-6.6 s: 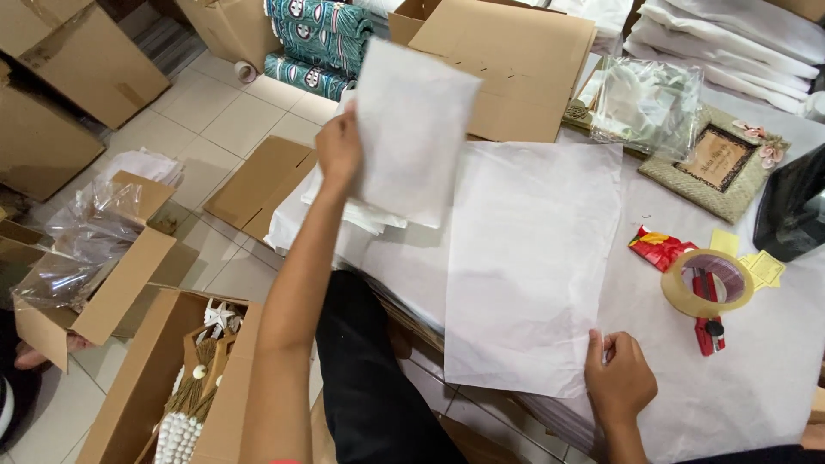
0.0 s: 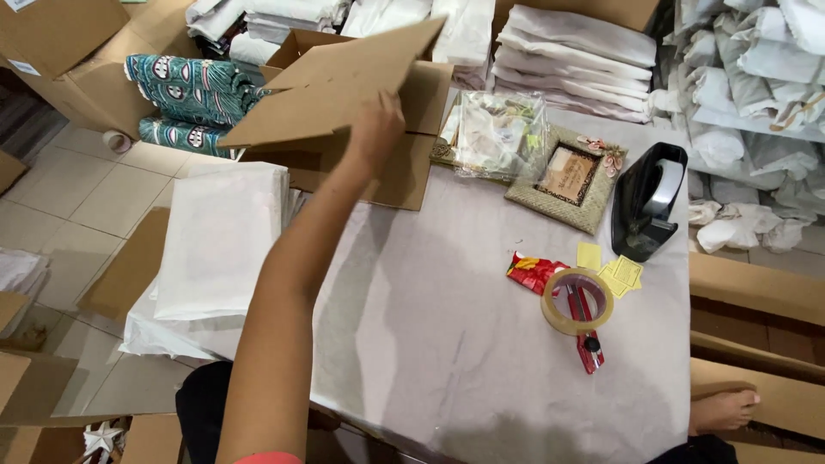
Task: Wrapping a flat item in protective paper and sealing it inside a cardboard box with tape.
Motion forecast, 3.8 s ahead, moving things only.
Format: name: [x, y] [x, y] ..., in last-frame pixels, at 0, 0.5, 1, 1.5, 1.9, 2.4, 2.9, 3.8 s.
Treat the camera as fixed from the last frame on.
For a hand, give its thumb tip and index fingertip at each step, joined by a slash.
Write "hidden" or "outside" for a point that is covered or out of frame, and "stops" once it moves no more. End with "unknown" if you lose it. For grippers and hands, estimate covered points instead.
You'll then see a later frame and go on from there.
brown cardboard box: [338, 85] outside [229, 174] [185, 293] [343, 272] [385, 332] [372, 373] [387, 303]
left hand: [384, 114]/[387, 100] outside [172, 252]/[149, 190] outside/[170, 415] [178, 434]/[271, 353] [87, 386]/[208, 344] [58, 277]/[169, 279] [90, 235]/[211, 239]

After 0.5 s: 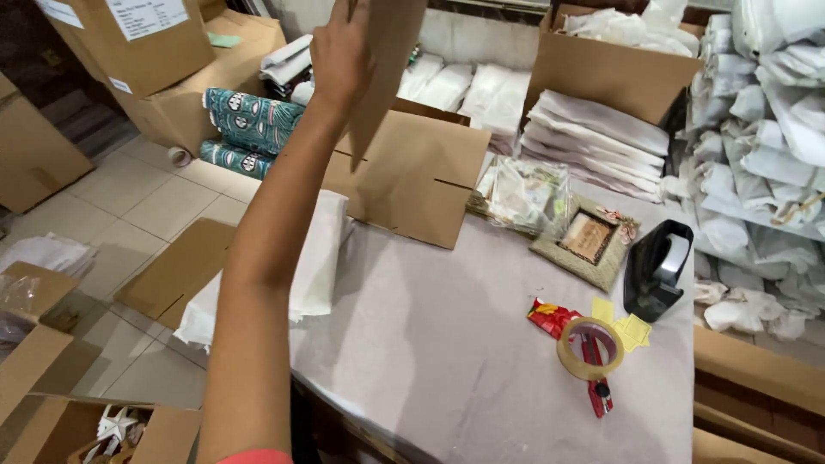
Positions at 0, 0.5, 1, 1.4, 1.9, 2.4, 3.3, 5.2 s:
brown cardboard box: [384, 64] [390, 188] [412, 245] [460, 264] [493, 305] [488, 327] [470, 300] [478, 298]
left hand: [351, 44]/outside [327, 238]/[339, 191] [354, 392]/[378, 322] [351, 351]/[391, 319] [332, 296]/[361, 300] [312, 232]/[337, 252] [302, 214]/[354, 232] [239, 334]/[346, 310]

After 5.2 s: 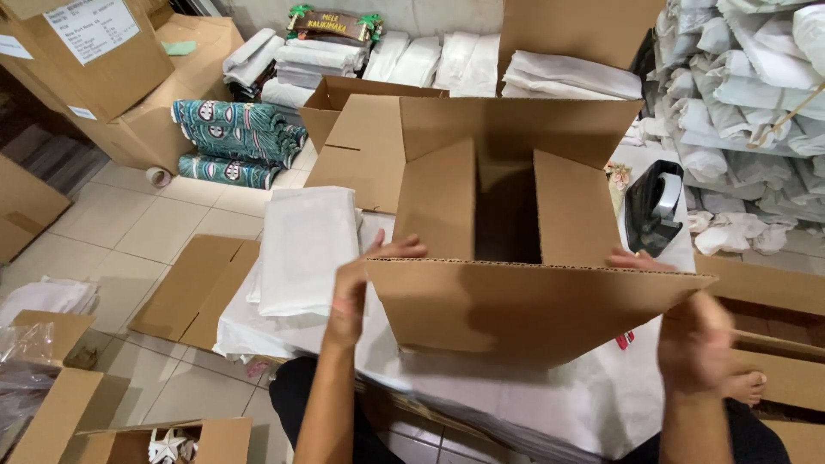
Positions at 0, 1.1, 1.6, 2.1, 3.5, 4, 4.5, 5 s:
brown cardboard box: [516, 238] [496, 258] [494, 264] [498, 269] [504, 272] [513, 253] [529, 212] [527, 185]
left hand: [342, 290]/[414, 263] [383, 271]/[408, 270] [379, 278]/[406, 274] [382, 282]/[409, 276] [392, 278]/[415, 273] [392, 269]/[415, 267] [415, 245]/[435, 242] [413, 246]/[429, 250]
right hand: [686, 290]/[726, 317] [608, 284]/[594, 254] [608, 290]/[591, 262] [611, 289]/[594, 264] [621, 293]/[595, 261] [717, 364]/[720, 337] [674, 146]/[659, 118] [646, 97]/[595, 119]

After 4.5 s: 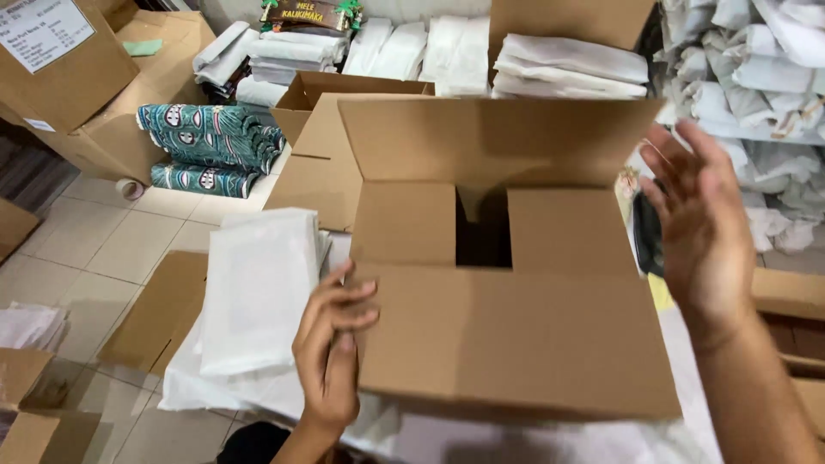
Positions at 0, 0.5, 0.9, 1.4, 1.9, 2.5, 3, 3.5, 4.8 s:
brown cardboard box: [503, 277] [497, 280] [498, 306] [488, 298] [487, 310] [488, 322] [490, 327] [479, 321] [472, 341]
roll of clear packing tape: hidden hidden hidden hidden hidden hidden hidden [641, 341] [529, 265]
left hand: [342, 334]/[376, 320] [352, 317]/[377, 319] [359, 296]/[360, 286] [352, 265]/[304, 190] [343, 271]/[344, 222] [340, 267]/[359, 226] [365, 284]/[379, 230] [393, 305]/[419, 254] [392, 304]/[417, 255]
right hand: [706, 178]/[681, 132] [663, 104]/[593, 133] [656, 156]/[595, 183] [659, 224]/[591, 211] [601, 293]/[565, 266] [603, 298]/[589, 255] [590, 307]/[580, 250] [717, 289]/[691, 272] [588, 231]/[583, 225]

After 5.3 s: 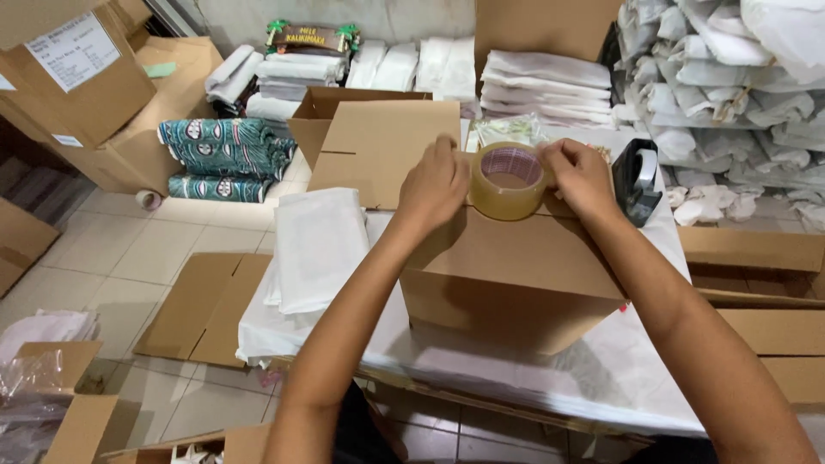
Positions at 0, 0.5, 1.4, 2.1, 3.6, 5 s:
roll of clear packing tape: [508, 179] [514, 178] [521, 205] [521, 195] [513, 192] [514, 188]
left hand: [464, 159]/[461, 153] [508, 126]/[524, 133] [513, 153]/[509, 167] [506, 199]/[507, 151] [496, 214]/[498, 154] [484, 189]/[498, 153]
right hand: [541, 153]/[537, 162] [564, 182]/[522, 157] [556, 205]/[538, 196] [551, 203]/[549, 182] [522, 192]/[522, 200] [541, 196]/[531, 146]

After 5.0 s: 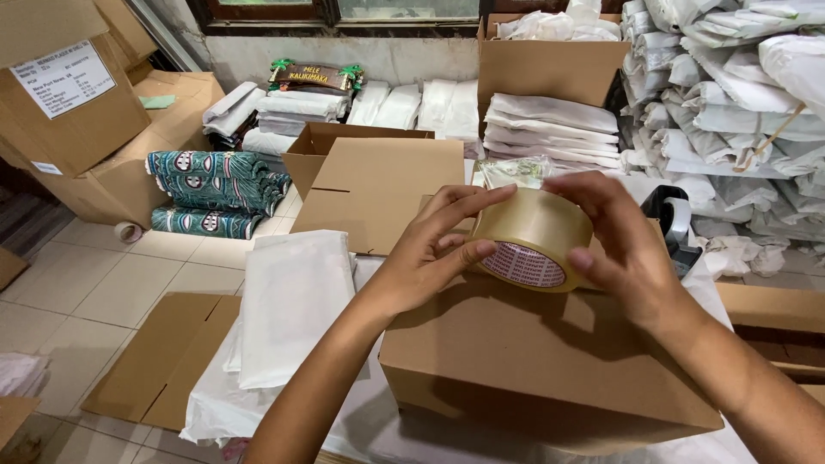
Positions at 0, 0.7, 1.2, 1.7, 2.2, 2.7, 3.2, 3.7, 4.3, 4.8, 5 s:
roll of clear packing tape: [532, 238] [534, 248] [537, 255] [530, 250] [528, 265] [519, 281] [520, 269] [524, 257] [527, 272] [508, 277] [503, 272]
left hand: [492, 239]/[510, 192] [502, 267]/[511, 200] [501, 274]/[518, 208] [487, 258]/[503, 201] [500, 296]/[529, 258] [467, 300]/[517, 302] [474, 296]/[513, 290] [518, 333]/[501, 271] [476, 266]/[483, 216] [469, 277]/[511, 236] [459, 274]/[503, 229]
right hand: [571, 252]/[554, 184] [557, 277]/[557, 229] [560, 298]/[580, 257] [544, 296]/[576, 247] [571, 299]/[579, 234] [562, 312]/[561, 249] [554, 289]/[543, 224] [561, 239]/[598, 221] [560, 284]/[520, 242] [562, 290]/[521, 275] [560, 287]/[517, 273]

